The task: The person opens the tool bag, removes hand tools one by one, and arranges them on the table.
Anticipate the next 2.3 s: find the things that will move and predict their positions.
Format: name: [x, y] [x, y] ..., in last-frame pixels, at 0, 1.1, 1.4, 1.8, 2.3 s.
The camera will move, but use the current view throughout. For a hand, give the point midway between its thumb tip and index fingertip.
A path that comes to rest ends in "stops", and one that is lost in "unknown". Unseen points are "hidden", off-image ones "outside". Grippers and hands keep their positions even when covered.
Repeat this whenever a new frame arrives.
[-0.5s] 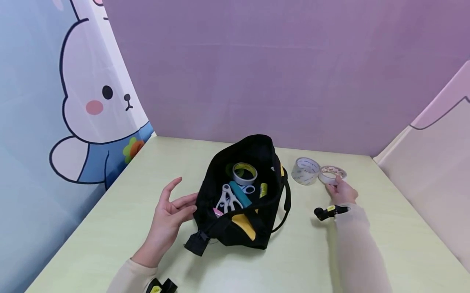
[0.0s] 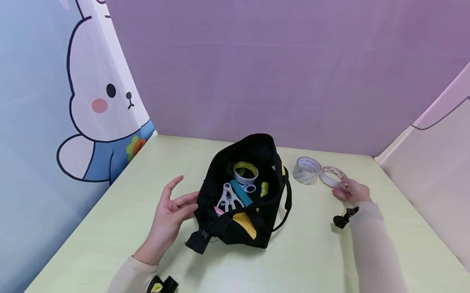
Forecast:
right hand: [339, 182] [320, 151] [304, 138] [276, 125] [250, 129]

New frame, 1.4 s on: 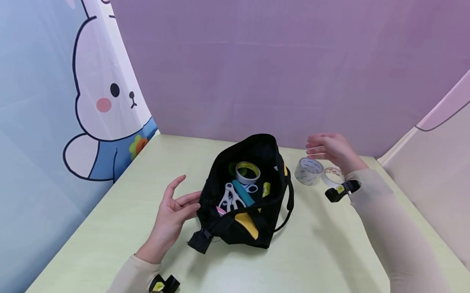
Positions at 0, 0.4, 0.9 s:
right hand: [307, 139] [278, 125] [252, 129]

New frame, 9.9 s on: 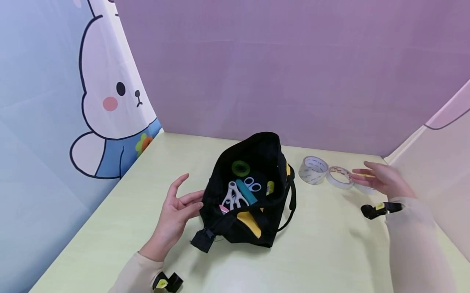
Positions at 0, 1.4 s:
right hand: [364, 163] [272, 123]

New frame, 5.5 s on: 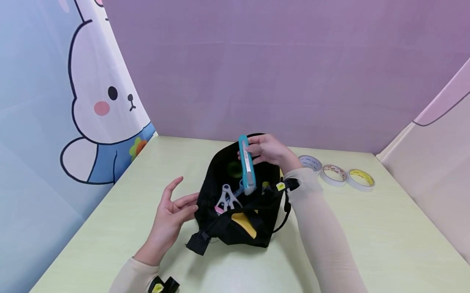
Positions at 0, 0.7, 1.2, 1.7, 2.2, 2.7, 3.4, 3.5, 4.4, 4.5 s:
teal utility knife: [247, 165] [268, 151] [298, 151] [312, 172] [308, 197] [305, 204] stops
right hand: [241, 146] [266, 132] [298, 133] [313, 156] [308, 181] [301, 190] [302, 195] [302, 195] [299, 169] [297, 166]

